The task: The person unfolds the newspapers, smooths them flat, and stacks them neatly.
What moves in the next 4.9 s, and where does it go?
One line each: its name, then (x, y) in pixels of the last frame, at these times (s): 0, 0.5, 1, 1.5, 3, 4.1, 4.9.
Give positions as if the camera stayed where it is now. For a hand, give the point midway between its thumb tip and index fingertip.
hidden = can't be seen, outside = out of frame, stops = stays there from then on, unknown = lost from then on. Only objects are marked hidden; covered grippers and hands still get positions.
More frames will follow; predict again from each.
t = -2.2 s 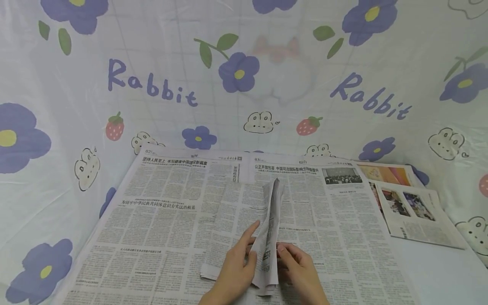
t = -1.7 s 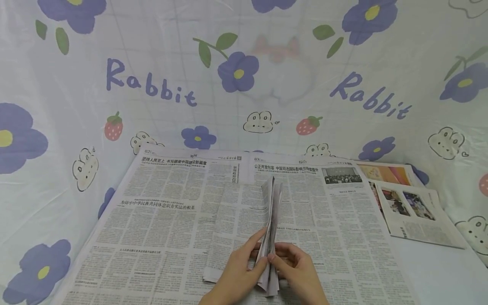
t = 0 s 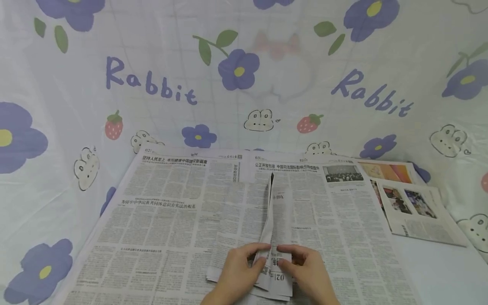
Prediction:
Chinese newspaper with red masthead and color photos: (253, 229) (266, 225) (264, 227) (248, 222) (256, 228) stops
left hand: (270, 243) (258, 229) (230, 216) (196, 214) (200, 229) (193, 226) (196, 230)
right hand: (279, 244) (290, 237) (299, 231) (309, 227) (318, 231) stops

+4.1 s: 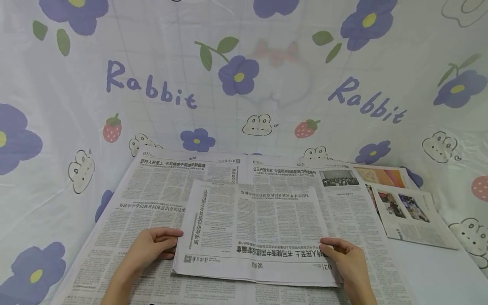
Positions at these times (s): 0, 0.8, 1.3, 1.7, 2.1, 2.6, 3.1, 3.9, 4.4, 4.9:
Chinese newspaper with red masthead and color photos: (255, 230) (256, 232) (255, 232) (256, 229) (254, 229) (252, 229) (251, 228) (251, 228) (249, 235) (246, 238)
left hand: (191, 229) (195, 234) (196, 232) (195, 229) (194, 225) (192, 222) (191, 221) (191, 222) (187, 219) (181, 219)
right hand: (317, 235) (316, 235) (316, 235) (318, 234) (323, 228) (325, 227) (322, 228) (321, 226) (324, 225) (328, 224)

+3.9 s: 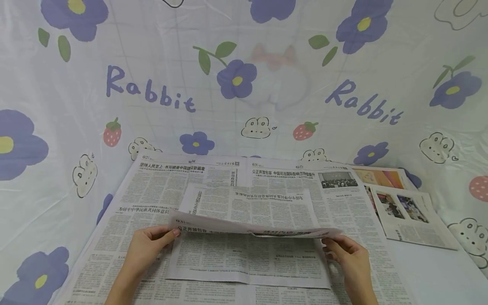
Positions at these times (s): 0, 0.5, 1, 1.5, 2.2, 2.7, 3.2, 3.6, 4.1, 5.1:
Chinese newspaper with red masthead and color photos: (251, 230) (248, 237) (246, 240) (245, 242) (246, 223) (247, 218) (245, 215) (245, 215) (248, 222) (251, 226)
left hand: (190, 224) (186, 222) (181, 222) (179, 217) (180, 180) (191, 185) (197, 189) (195, 201) (197, 207) (195, 210)
right hand: (321, 227) (323, 226) (327, 225) (334, 222) (331, 181) (329, 170) (312, 188) (301, 197) (304, 205) (307, 211)

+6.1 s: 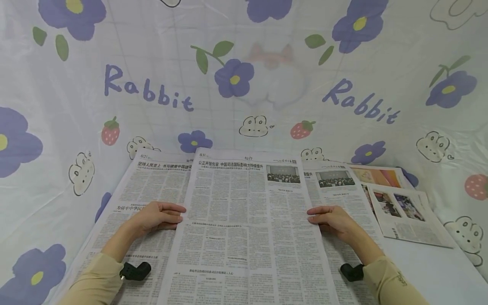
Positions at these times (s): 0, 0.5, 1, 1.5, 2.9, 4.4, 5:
left hand: (193, 209) (195, 207) (245, 215) (297, 235) (302, 234) (301, 244) (300, 242)
right hand: (305, 210) (313, 225) (315, 234) (314, 231) (308, 233) (308, 239) (311, 239)

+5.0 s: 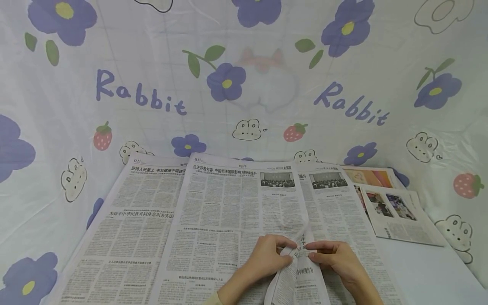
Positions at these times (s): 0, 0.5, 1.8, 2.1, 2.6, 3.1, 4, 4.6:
Chinese newspaper with red masthead and color photos: (241, 232) (242, 232) (250, 231) (253, 232) (254, 233) (251, 233) (237, 233) (220, 235)
left hand: (294, 244) (292, 241) (284, 225) (274, 217) (251, 213) (222, 212) (183, 217) (157, 220)
right hand: (305, 240) (308, 240) (315, 240) (316, 240) (316, 240) (318, 239) (323, 237) (333, 239)

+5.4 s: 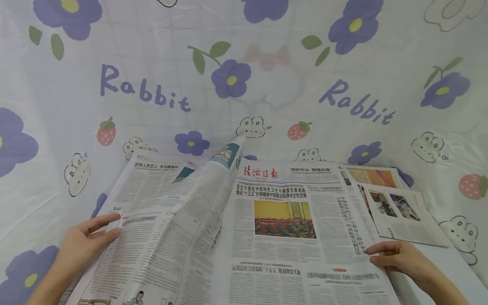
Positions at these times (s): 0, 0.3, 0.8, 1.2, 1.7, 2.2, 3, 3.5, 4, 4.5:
Chinese newspaper with red masthead and color photos: (227, 232) (233, 230) (236, 229) stops
left hand: (137, 215) (126, 221) (106, 233) (109, 234) (107, 234) (104, 233) (99, 234) (135, 229) (190, 236) (217, 239)
right hand: (360, 246) (369, 246) stops

